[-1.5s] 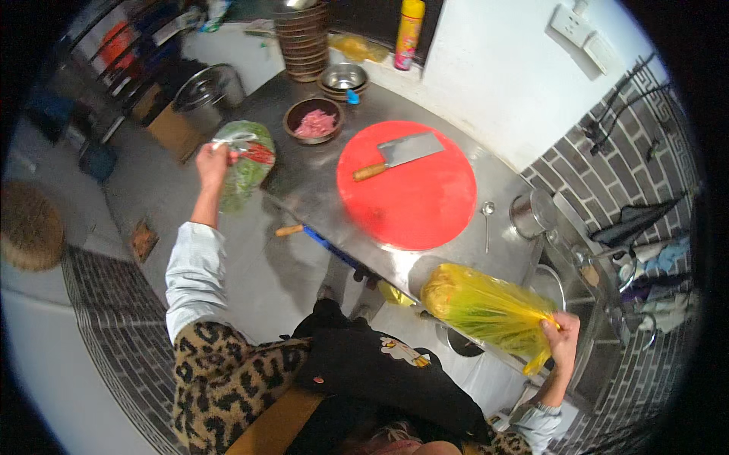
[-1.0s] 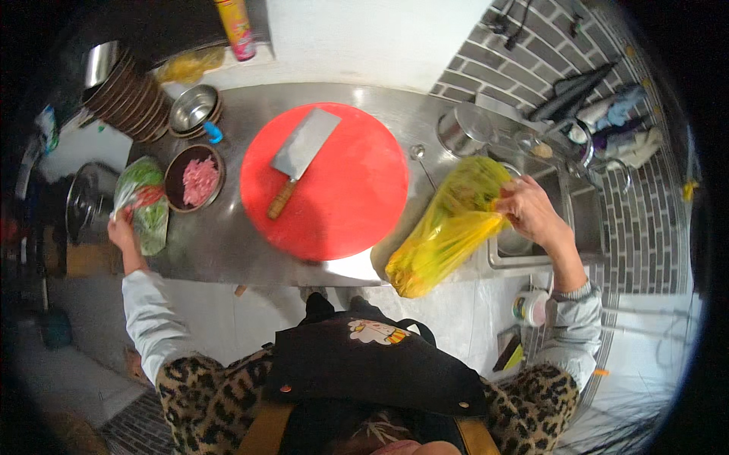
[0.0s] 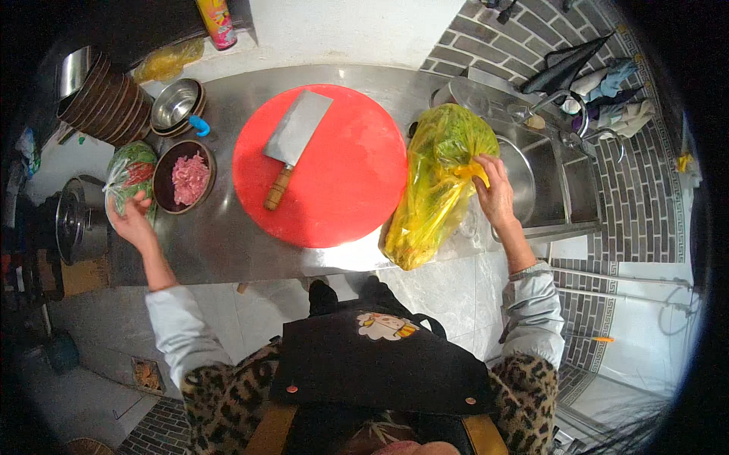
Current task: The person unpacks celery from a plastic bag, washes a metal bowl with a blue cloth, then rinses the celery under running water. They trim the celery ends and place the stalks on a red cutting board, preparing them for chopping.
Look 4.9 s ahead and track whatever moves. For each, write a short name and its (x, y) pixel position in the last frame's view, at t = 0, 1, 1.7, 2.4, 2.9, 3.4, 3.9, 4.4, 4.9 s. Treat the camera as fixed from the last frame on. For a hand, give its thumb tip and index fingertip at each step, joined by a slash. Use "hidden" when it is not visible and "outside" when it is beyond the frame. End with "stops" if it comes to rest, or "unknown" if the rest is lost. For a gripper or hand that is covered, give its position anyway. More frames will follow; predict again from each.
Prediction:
yellow plastic bag of celery: (439, 184) (408, 182) (407, 182) (427, 179) (434, 181) (445, 164) (406, 194) (417, 203) (417, 203)
left hand: (131, 198)/(117, 191) (443, 175)/(440, 163) (381, 187)/(382, 176) (433, 255)/(432, 236) (438, 220)/(433, 209) (503, 230)/(499, 230) (472, 251)/(468, 234) (452, 53)/(438, 52) (438, 86)/(426, 97)
right hand: (478, 178)/(477, 162) (525, 154)/(517, 166) (510, 158)/(507, 148) (500, 170)/(503, 149) (527, 158)/(514, 144) (531, 88)/(482, 68) (514, 134)/(499, 123) (483, 103)/(475, 106) (471, 121)/(469, 113)

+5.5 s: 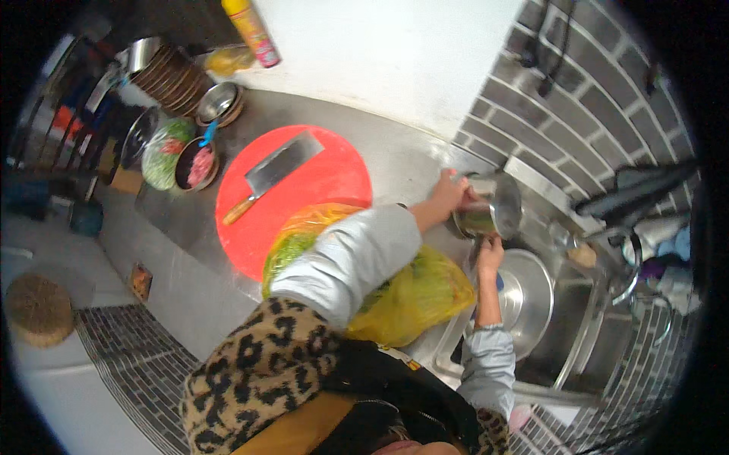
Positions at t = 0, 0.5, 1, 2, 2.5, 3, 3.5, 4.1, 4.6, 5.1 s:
small steel pot: (487, 206) (499, 184) (354, 89) (130, 147) (172, 118) (233, 97) (243, 94) (217, 99) stops
steel ladle with blue handle: (218, 102) (218, 102) (218, 102) (214, 104) (209, 83) (262, 88) (396, 139) (416, 161) stops
left hand: (463, 174)/(468, 180) (471, 150)/(476, 165) (310, 83)/(325, 90) (117, 176)/(119, 172) (151, 140)/(155, 138) (203, 108)/(209, 106) (214, 102)/(214, 104) (188, 159)/(195, 146) (353, 399)/(366, 397) (442, 379)/(453, 373)
right hand: (487, 240)/(486, 233) (504, 223)/(498, 224) (528, 270)/(527, 276) (214, 128)/(230, 133) (220, 116)/(221, 119) (257, 161)/(264, 158) (376, 191)/(378, 198) (300, 284)/(302, 270) (373, 387)/(375, 380) (479, 371)/(479, 366)

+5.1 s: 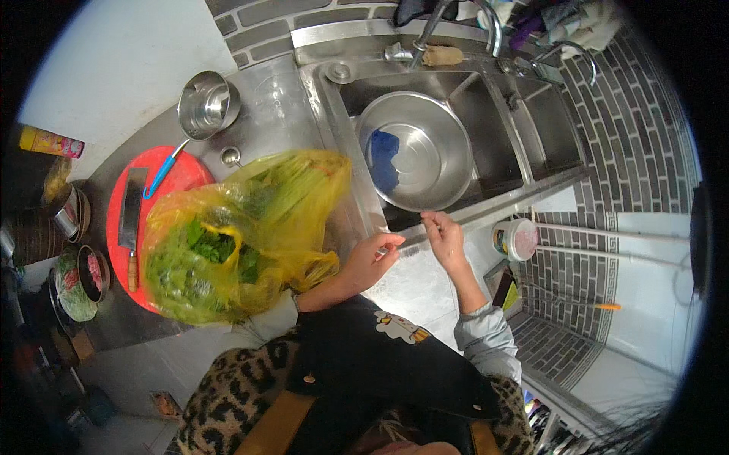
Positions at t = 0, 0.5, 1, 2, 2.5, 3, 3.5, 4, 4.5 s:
blue cloth: (384, 159) (379, 158) (413, 178) (416, 195) (415, 127) (396, 150) (401, 178) (432, 112) (415, 171)
left hand: (395, 255)/(400, 241) (369, 231)/(373, 224) (420, 197)/(422, 190) (384, 200)/(353, 182) (381, 195)/(356, 185) (380, 195)/(365, 194) (381, 197)/(367, 194) (381, 193)/(363, 184) (407, 171)/(392, 170)
right hand: (429, 220)/(425, 216) (392, 164)/(384, 154) (423, 161)/(421, 159) (446, 190)/(442, 191) (443, 153)/(441, 151) (410, 135)/(404, 132) (426, 199)/(416, 199) (447, 114)/(444, 113) (430, 183)/(429, 181)

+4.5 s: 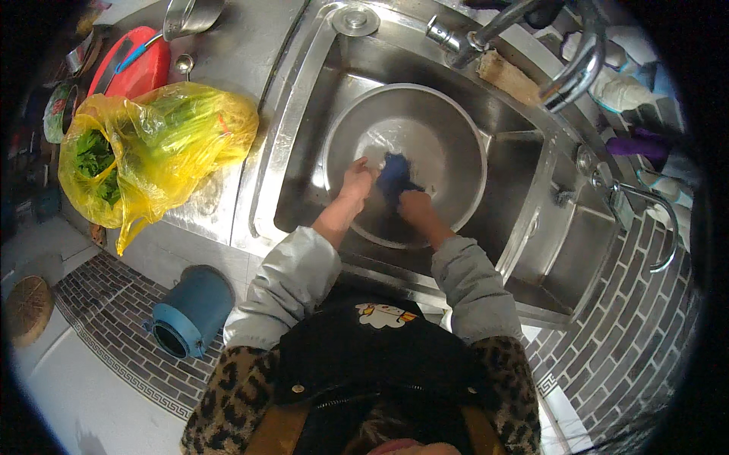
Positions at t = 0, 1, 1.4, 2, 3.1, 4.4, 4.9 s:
blue cloth: (394, 177) (412, 161) (411, 140) (408, 129) (402, 152) (418, 145) (440, 164)
left hand: (375, 173)/(365, 161) (410, 139)/(408, 150) (424, 104)/(426, 111) (377, 132)/(380, 126) (363, 128)/(369, 131) (431, 93)/(428, 95) (409, 164)/(409, 151)
right hand: (402, 201)/(404, 199) (428, 181)/(432, 165) (420, 162)/(422, 142) (441, 164)/(439, 157) (441, 159)/(439, 153) (441, 155)/(412, 167) (450, 165)/(431, 161)

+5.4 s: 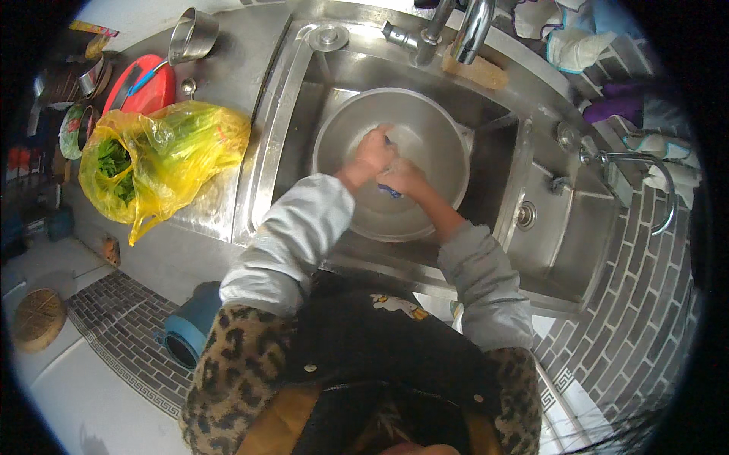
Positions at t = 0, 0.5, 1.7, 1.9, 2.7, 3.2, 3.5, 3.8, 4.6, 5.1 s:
blue cloth: (388, 185) (390, 149) (414, 163) (396, 161) (400, 159) (372, 147) (389, 160) (395, 151) (394, 146) (385, 160)
left hand: (395, 149)/(386, 128) (397, 117)/(382, 91) (394, 139)/(416, 138) (378, 156)/(394, 148) (394, 162)/(404, 181) (348, 130)/(356, 124) (389, 140)/(386, 140) (377, 123)/(378, 122) (371, 114)/(356, 105) (356, 179)/(356, 178)
right hand: (372, 177)/(378, 163) (440, 122)/(429, 125) (401, 178)/(396, 174) (397, 176)/(395, 161) (409, 154)/(416, 136) (418, 150)/(414, 148) (404, 140)/(402, 135) (404, 147)/(402, 150) (435, 146)/(440, 136) (417, 195)/(414, 193)

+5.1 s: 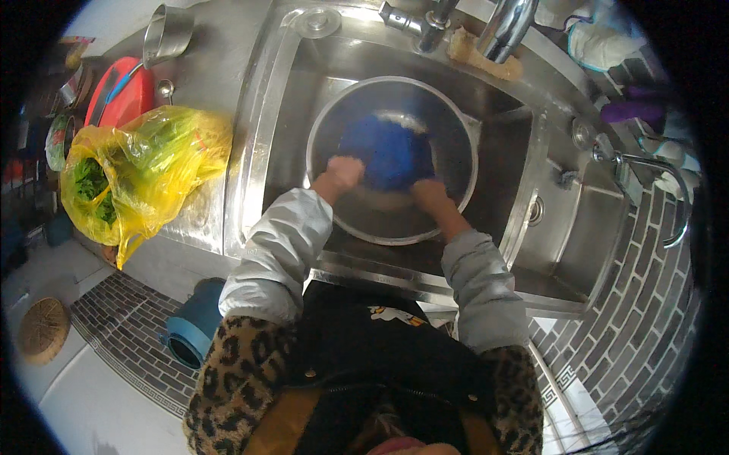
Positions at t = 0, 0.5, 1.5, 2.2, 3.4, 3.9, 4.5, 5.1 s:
blue cloth: (385, 154) (390, 122) (390, 153) (379, 144) (388, 181) (388, 153) (418, 132) (388, 140)
left hand: (355, 176)/(355, 174) (354, 149)/(360, 145) (368, 133)/(372, 134) (375, 138)/(395, 144) (359, 175)/(353, 168) (359, 149)/(360, 140) (415, 89)/(419, 89) (410, 147)/(397, 112)
right hand: (420, 190)/(417, 187) (431, 170)/(426, 164) (427, 151)/(419, 144) (384, 156)/(389, 150) (427, 190)/(424, 185) (463, 168)/(460, 159) (379, 169)/(389, 148) (415, 139)/(407, 129)

